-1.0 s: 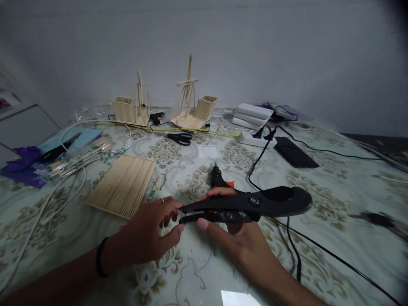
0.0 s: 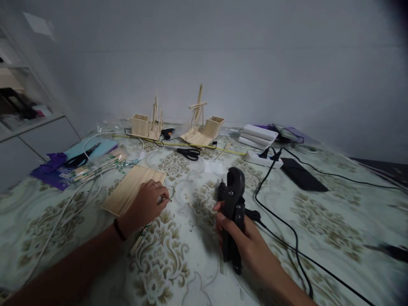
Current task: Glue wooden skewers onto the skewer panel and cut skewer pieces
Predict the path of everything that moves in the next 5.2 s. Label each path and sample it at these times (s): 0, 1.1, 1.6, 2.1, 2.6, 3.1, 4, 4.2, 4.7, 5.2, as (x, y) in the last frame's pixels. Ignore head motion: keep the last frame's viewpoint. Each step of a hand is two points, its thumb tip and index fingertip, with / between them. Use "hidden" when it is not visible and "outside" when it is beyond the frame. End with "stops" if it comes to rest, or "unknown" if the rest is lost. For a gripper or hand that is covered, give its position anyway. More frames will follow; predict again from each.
black cutting pliers: (234, 217) (215, 232) (199, 247) (198, 248) (196, 229) (189, 214) (192, 228) (190, 220) (193, 225) (197, 227)
left hand: (165, 200)/(168, 201) (189, 223)/(188, 182) (195, 249)/(197, 231) (189, 246)/(207, 235) (185, 224)/(194, 214) (177, 208)/(180, 201) (169, 217)/(174, 216) (165, 212)/(168, 214) (171, 219)/(165, 221) (172, 222)/(168, 223)
right hand: (215, 210)/(213, 211) (203, 228)/(200, 237) (194, 256)/(202, 278) (192, 257)/(194, 265) (198, 236)/(200, 250) (210, 225)/(194, 213) (196, 241)/(188, 215) (201, 233)/(193, 214) (215, 231)/(196, 220) (232, 223)/(200, 225)

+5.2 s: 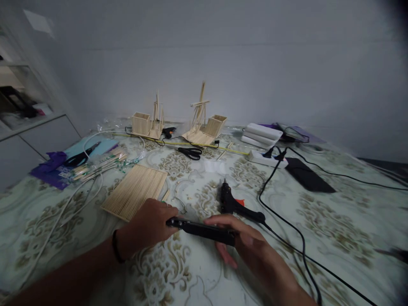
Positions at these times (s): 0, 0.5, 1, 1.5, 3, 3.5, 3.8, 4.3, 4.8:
black cutting pliers: (199, 229) (197, 231) (194, 232) (185, 232) (300, 227) (227, 204) (231, 208) (241, 204) (355, 173)
wooden skewer: hidden hidden hidden hidden (167, 210) (190, 238) (194, 241) (197, 237) (230, 206)
wooden skewer: hidden hidden hidden hidden (167, 201) (192, 223) (195, 226) (199, 223) (226, 199)
clear plastic skewer sleeve with green print: hidden hidden hidden hidden (175, 213) (188, 280) (191, 279) (189, 266) (131, 213)
left hand: (173, 222)/(169, 224) (170, 219)/(167, 225) (163, 220)/(167, 223) (170, 219)/(173, 220) (169, 216)/(167, 219) (190, 242)/(192, 249) (189, 243)/(195, 251) (186, 255)/(186, 262) (120, 205)/(125, 212)
right hand: (237, 226)/(203, 227) (222, 235)/(202, 224) (212, 244)/(198, 222) (210, 284)/(199, 216) (260, 250)/(258, 263) (191, 239)/(197, 240) (193, 235)/(202, 251) (202, 226)/(210, 243) (274, 187)/(265, 189)

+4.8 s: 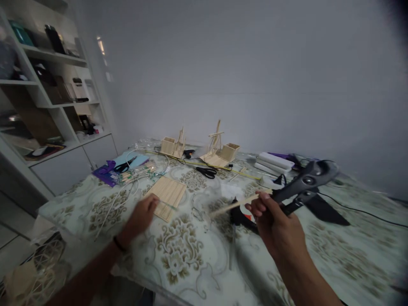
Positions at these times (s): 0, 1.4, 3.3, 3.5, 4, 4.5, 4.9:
black cutting pliers: (300, 187) (270, 196) (337, 242) stops
black hot glue gun: (242, 219) (242, 219) (242, 219) (242, 219) (246, 212) (270, 194) (279, 187)
flat wooden skewer panel: (166, 197) (166, 197) (162, 198) (160, 197) (160, 202) (175, 208) (175, 209)
wooden skewer: (234, 204) (219, 228) (158, 173) (160, 167) (164, 171) (181, 179) (176, 184)
wooden skewer: (235, 206) (221, 233) (195, 216) stops
clear plastic skewer sleeve with green print: (167, 204) (147, 190) stops
left hand: (157, 200)/(159, 206) (221, 228)/(219, 239) (163, 178)/(161, 176) (164, 174)/(163, 177) (169, 179)/(170, 174) (187, 180)/(183, 187) (183, 187)/(176, 184)
right hand: (257, 191)/(258, 197) (237, 203)/(237, 213) (329, 232)/(338, 237) (311, 226)/(306, 224) (263, 231)/(255, 226) (265, 208)/(272, 220) (269, 202)/(262, 211)

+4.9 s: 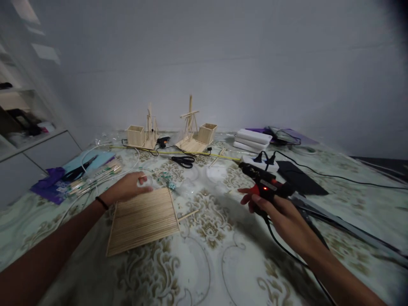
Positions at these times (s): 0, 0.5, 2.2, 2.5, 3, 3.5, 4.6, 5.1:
black hot glue gun: (263, 181) (233, 189) (218, 171) (240, 178) (230, 199) (183, 234) (146, 248) (150, 250)
flat wooden skewer panel: (143, 219) (139, 221) (181, 283) (181, 295) stops
wooden skewer: (144, 185) (142, 189) (183, 212) (182, 213) (157, 199) (158, 198) (159, 195) (161, 196)
crumpled green and clear wrappers: (167, 180) (167, 180) (203, 182) (227, 179) (229, 183) (231, 185) stops
left hand: (152, 188)/(145, 185) (145, 191)/(143, 190) (187, 253)/(188, 210) (178, 223)/(186, 230) (164, 207)/(163, 224) (160, 215)/(160, 218) (156, 217)/(146, 229) (157, 219)/(147, 232)
right hand: (249, 194)/(242, 202) (219, 203)/(213, 206) (204, 190)/(211, 185) (228, 189)/(229, 195) (226, 207)/(229, 220) (197, 248)/(209, 243) (170, 256)/(178, 266) (173, 260)/(178, 267)

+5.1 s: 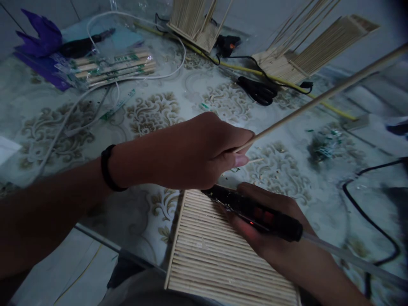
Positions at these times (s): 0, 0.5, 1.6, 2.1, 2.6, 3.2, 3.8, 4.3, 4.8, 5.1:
black hot glue gun: (258, 214) (259, 214) (392, 239) (404, 238) outside outside outside (401, 243) (380, 207) outside
wooden skewer: (303, 109) (316, 108) (340, 162) (283, 150) (279, 150) (276, 149) (271, 149) (270, 153) (277, 160) (280, 160)
left hand: (236, 156)/(218, 171) (239, 159)/(216, 170) (234, 178)/(223, 192) (248, 172)/(229, 185) (259, 175)/(227, 182) (258, 172)/(223, 181) (244, 167)/(227, 182) (238, 167)/(219, 182) (233, 173)/(216, 184) (234, 174)/(217, 185)
right hand: (224, 207)/(234, 218) (226, 205)/(238, 219) (318, 229)/(323, 223) (333, 229)/(326, 227) (340, 232)/(320, 226) (341, 236)/(318, 229) (339, 234)/(315, 221) (340, 241)/(326, 231) (372, 217)/(366, 204) (348, 172)/(318, 169)

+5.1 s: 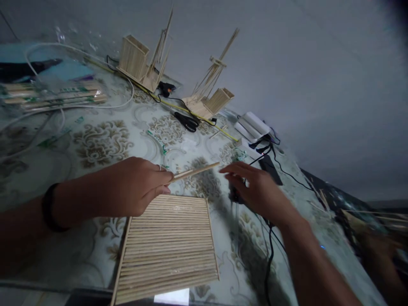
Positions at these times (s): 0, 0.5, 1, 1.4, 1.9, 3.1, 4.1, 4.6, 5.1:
wooden skewer: (188, 173) (181, 173) (179, 171) (172, 167) (175, 166) (187, 175) (187, 214) (193, 185) (180, 166)
wooden skewer: hidden hidden (258, 158) (250, 172) (249, 174) (220, 181) (220, 180) (226, 177) (220, 180)
left hand: (165, 185)/(154, 195) (163, 185)/(151, 194) (162, 184)/(150, 193) (163, 181)/(154, 191) (166, 182)/(154, 190) (167, 185)/(151, 195) (169, 206)/(170, 208) (166, 188)/(166, 192) (161, 180)/(159, 183)
right hand: (227, 175)/(218, 175) (179, 173)/(178, 178) (228, 185)/(229, 180) (223, 192)/(224, 191) (220, 195)/(220, 194) (214, 195)/(208, 194) stops

